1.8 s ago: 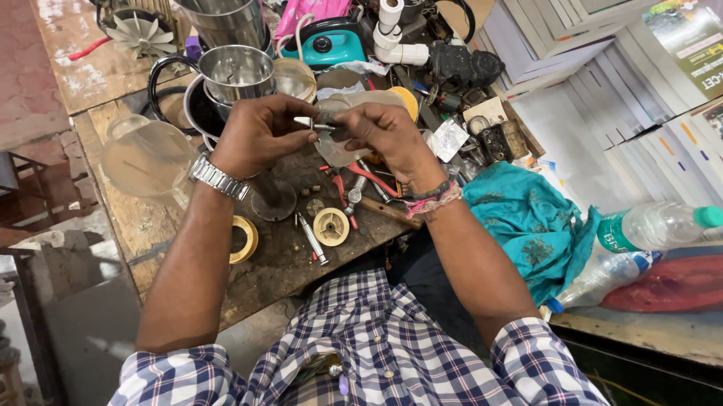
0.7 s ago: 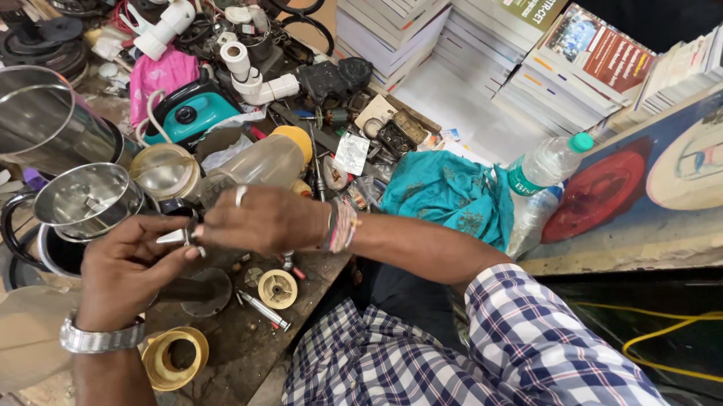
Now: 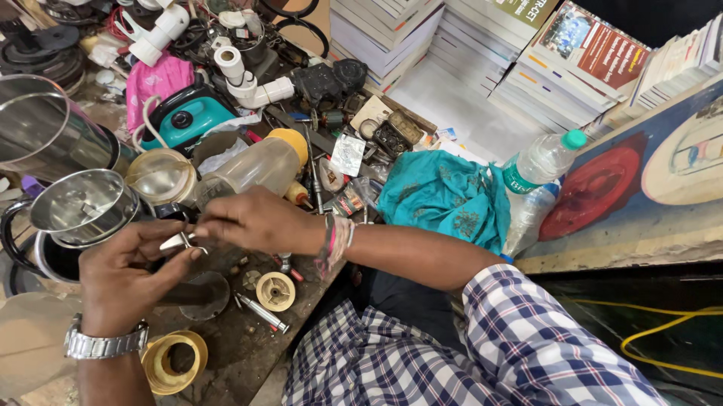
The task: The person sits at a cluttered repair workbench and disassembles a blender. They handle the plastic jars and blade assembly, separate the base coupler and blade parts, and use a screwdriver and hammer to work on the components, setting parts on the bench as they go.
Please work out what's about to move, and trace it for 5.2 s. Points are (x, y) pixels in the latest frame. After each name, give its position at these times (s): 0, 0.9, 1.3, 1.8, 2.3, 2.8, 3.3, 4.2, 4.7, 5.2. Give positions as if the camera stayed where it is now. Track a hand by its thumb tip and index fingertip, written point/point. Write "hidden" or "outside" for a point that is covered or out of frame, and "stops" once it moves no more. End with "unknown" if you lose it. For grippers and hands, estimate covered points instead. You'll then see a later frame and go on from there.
metal blender blade with shaft: (184, 240) (191, 237) (188, 233) (181, 236) (185, 240) (192, 233) (197, 239) (198, 238) (189, 238) (204, 243)
right hand: (210, 234)/(215, 234) (202, 221)/(207, 234) (205, 217)/(204, 221) (202, 227)/(197, 230) (212, 243)/(204, 232) (212, 241)/(209, 235) (204, 222)/(211, 226) (204, 229)/(211, 234) (213, 232)/(213, 235) (227, 225)/(233, 236)

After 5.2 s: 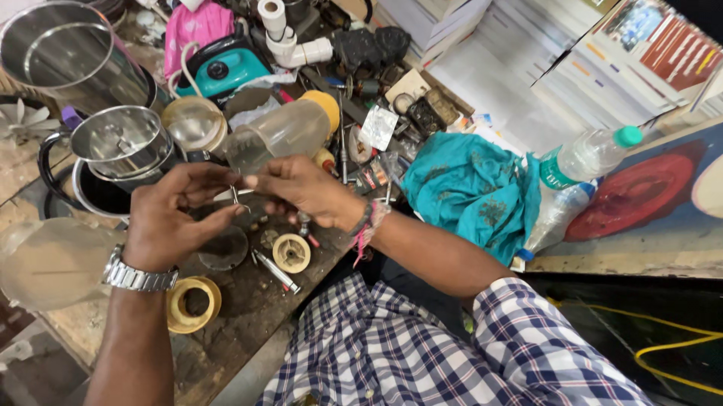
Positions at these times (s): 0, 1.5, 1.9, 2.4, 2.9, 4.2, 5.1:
metal blender blade with shaft: (234, 194) (224, 173) (229, 176) (230, 153) (238, 169) (188, 140) (193, 144)
small yellow oil bottle with red nozzle: (323, 159) hidden hidden hidden hidden (321, 159) (219, 106)
left hand: (232, 207)/(218, 170) (231, 188)/(222, 160) (235, 190)/(226, 162) (230, 183)/(211, 143) (232, 183)/(223, 154) (168, 137)/(175, 138) (174, 133)/(178, 138)
right hand: (257, 180)/(261, 192) (250, 174)/(245, 164) (252, 176)/(250, 166) (250, 162)/(241, 157) (253, 176)/(251, 166) (330, 173)/(326, 147) (236, 98)/(218, 93)

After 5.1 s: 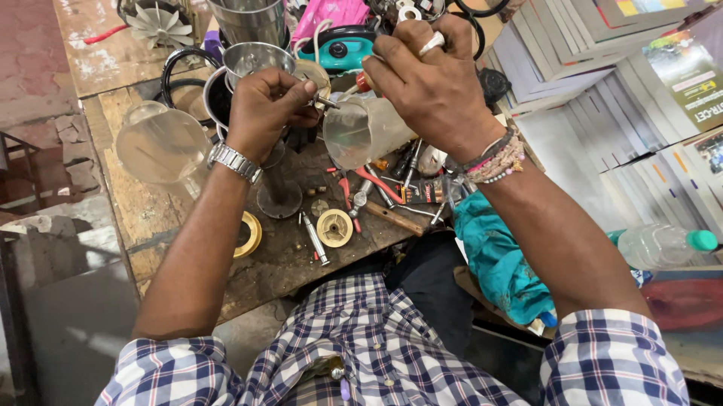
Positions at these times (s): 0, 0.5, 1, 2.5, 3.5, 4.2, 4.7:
metal blender blade with shaft: (317, 100) (318, 103) (317, 99) (356, 168) (374, 193) (364, 200) (362, 214)
round cream jar base with dark rim: (333, 228) (333, 228) (333, 228) (335, 236) (390, 197) (387, 204) (384, 213)
small yellow oil bottle with red nozzle: (386, 72) (372, 73) (384, 80) (413, 155) stops
left hand: (310, 85)/(308, 91) (309, 84)/(306, 91) (305, 83)/(302, 93) (347, 162)/(345, 157) (365, 194)/(357, 188) (355, 210)/(355, 202) (356, 216)/(358, 211)
right hand: (389, 74)/(380, 64) (373, 72)/(364, 65) (379, 85)/(377, 71) (336, 243)/(317, 223) (412, 192)/(380, 183) (383, 218)/(381, 177) (379, 234)/(377, 189)

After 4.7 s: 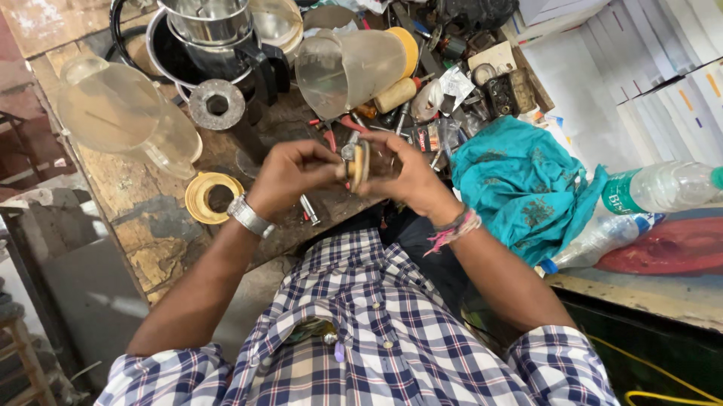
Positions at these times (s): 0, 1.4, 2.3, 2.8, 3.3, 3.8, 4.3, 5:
metal blender blade with shaft: (342, 167) (342, 154) (362, 148) (355, 143) (361, 145) (363, 140) stops
round cream jar base with dark rim: (358, 166) (359, 157) (376, 150) (372, 139) (378, 147) (375, 145) (373, 141) (372, 138)
left hand: (336, 170)/(338, 164) (339, 166)/(344, 148) (358, 145)/(360, 141) (351, 131)/(354, 140) (356, 157)/(359, 119) (354, 140)/(357, 136) (350, 137)/(356, 136) (351, 137)/(356, 130)
right hand: (360, 188)/(357, 138) (365, 201)/(373, 127) (393, 119)/(363, 141) (373, 172)/(373, 106) (397, 130)/(370, 133) (391, 135)/(371, 128) (378, 160)/(372, 109) (379, 163)/(380, 106)

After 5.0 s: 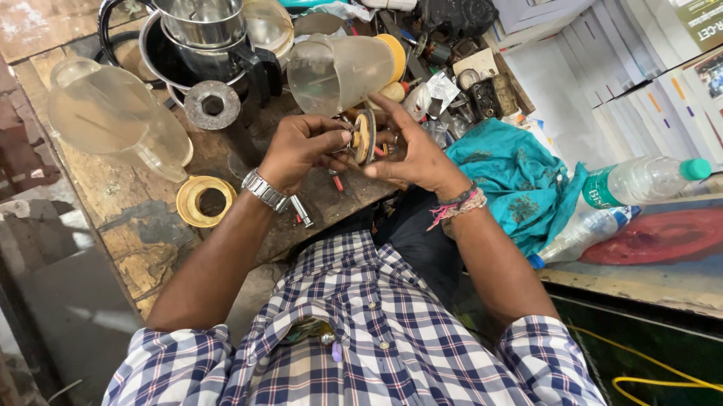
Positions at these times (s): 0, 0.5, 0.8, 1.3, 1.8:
metal blender blade with shaft: (351, 139) (353, 141) (355, 141) (351, 144) (314, 136)
round cream jar base with dark rim: (365, 138) (368, 141) (368, 141) (366, 144) (353, 174)
left hand: (344, 136)/(349, 130) (347, 139)/(352, 133) (349, 139)/(353, 132) (343, 141)/(350, 135) (305, 134)/(309, 126)
right hand: (373, 161)/(372, 106) (386, 131)/(366, 126) (374, 153)/(365, 115) (372, 169)/(369, 114) (345, 202)/(351, 151)

